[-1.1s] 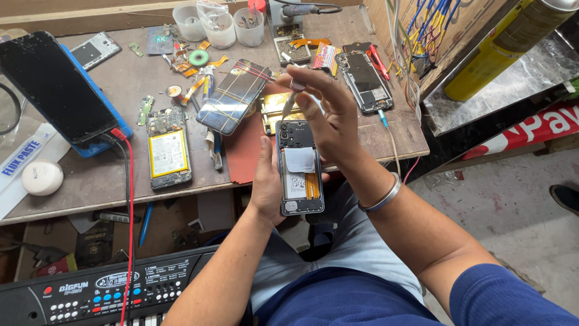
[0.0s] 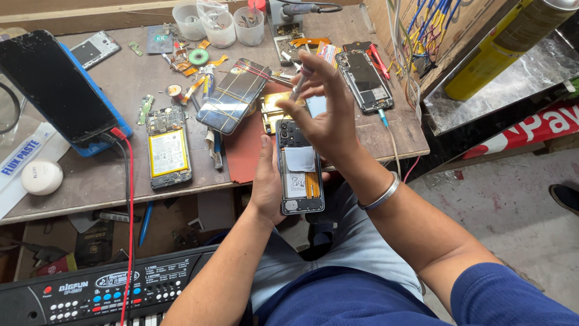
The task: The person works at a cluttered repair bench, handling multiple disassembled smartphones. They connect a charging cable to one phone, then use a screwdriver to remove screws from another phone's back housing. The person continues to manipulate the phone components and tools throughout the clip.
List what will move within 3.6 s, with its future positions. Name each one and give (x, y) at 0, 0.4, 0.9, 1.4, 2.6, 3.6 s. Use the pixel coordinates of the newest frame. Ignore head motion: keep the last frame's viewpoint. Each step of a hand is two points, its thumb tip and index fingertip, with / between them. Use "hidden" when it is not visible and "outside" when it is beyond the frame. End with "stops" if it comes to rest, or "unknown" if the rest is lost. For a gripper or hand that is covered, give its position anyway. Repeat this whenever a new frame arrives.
silver precision screwdriver with pink cap: (299, 85) (305, 87) (351, 78) (362, 81) (317, 153) (348, 90)
black motherboard cover with grey flap: (295, 139) (295, 137) (294, 135) (293, 135) (289, 131) (327, 104)
right hand: (282, 103)/(306, 55) (292, 110)/(323, 54) (335, 93)/(338, 73) (352, 83)/(353, 79) (321, 145)/(305, 129) (344, 96)/(349, 95)

